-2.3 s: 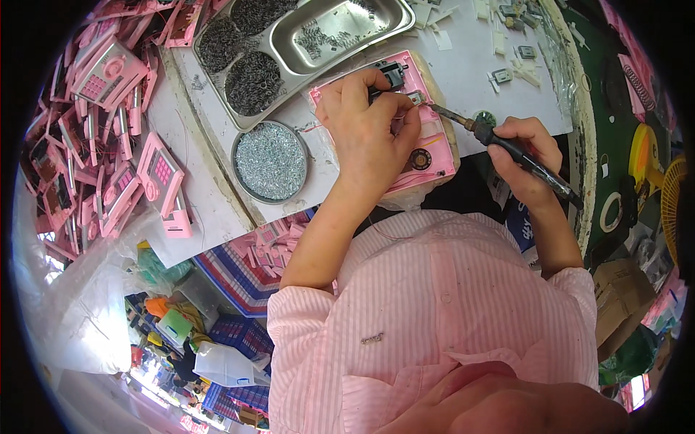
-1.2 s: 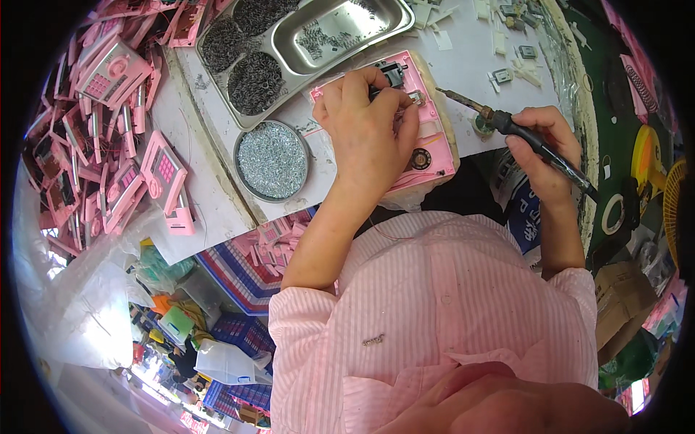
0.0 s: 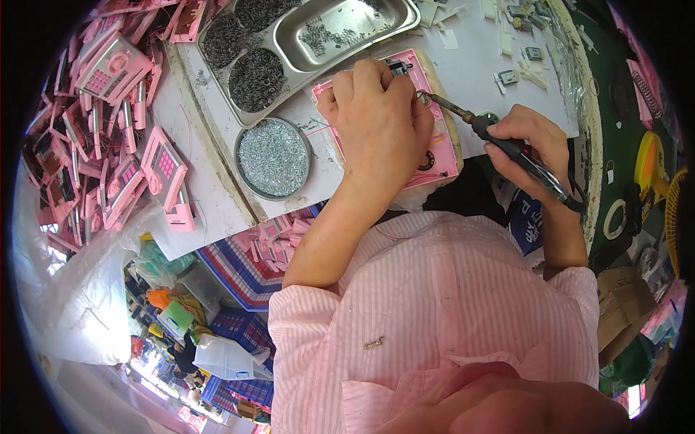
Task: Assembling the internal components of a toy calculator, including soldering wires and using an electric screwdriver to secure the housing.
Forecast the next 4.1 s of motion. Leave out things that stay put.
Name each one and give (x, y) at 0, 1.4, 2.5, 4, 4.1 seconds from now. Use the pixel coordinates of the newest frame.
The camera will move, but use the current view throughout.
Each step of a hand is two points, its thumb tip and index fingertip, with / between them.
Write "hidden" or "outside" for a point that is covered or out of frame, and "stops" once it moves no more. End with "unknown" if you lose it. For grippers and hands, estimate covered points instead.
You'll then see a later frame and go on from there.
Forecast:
black soldering iron: (504, 144) (528, 129) (408, 87) (492, 130) (490, 131)
left hand: (415, 106)/(406, 98) (417, 104)/(409, 96) (382, 110)/(375, 105) stops
right hand: (490, 146)/(495, 128) (515, 136)/(521, 112) (391, 104)/(373, 64) (473, 136)/(474, 112) (470, 139)/(471, 114)

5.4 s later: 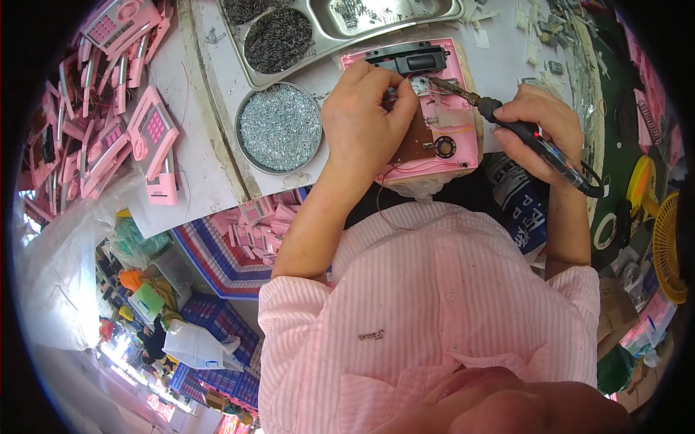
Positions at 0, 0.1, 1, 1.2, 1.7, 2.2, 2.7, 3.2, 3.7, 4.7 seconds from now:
black soldering iron: (518, 127) (518, 126) (504, 104) (505, 104) (544, 132) (577, 134) (578, 131) (565, 184) (557, 179) (557, 184)
left hand: (405, 88)/(398, 87) (405, 88)/(399, 88) (407, 89)/(398, 88) (407, 87)/(397, 89) (404, 81)/(395, 87) (450, 140)/(443, 123) (443, 132)/(443, 122) (444, 139)/(449, 132) (444, 144)/(451, 133) (438, 158)/(450, 145)
right hand: (497, 131)/(499, 111) (498, 130)/(500, 110) (487, 124)/(487, 103) (488, 123)/(487, 100) (520, 136)/(524, 116) (540, 136)/(545, 113) (526, 136)/(534, 106) (522, 177)/(528, 169) (512, 178)/(520, 167) (516, 182)/(523, 170)

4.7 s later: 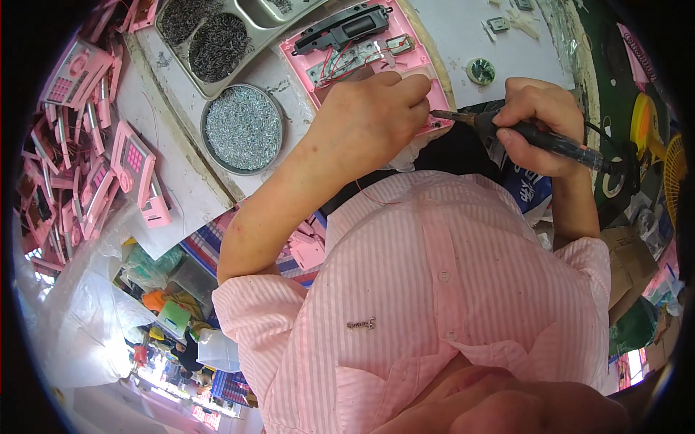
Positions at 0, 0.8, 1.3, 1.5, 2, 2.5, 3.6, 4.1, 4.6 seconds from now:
black soldering iron: (523, 130) (575, 149) hidden hidden hidden hidden hidden hidden hidden
left hand: (408, 123)/(419, 106) (401, 121)/(408, 112) (402, 103)/(408, 92) (402, 109)/(410, 87) (402, 112)/(413, 92) (368, 66)/(367, 51) (389, 111)/(402, 61) (379, 127)/(400, 64) (399, 121)/(385, 22)
right hand: (499, 134)/(504, 120) (541, 134)/(544, 122) unknown

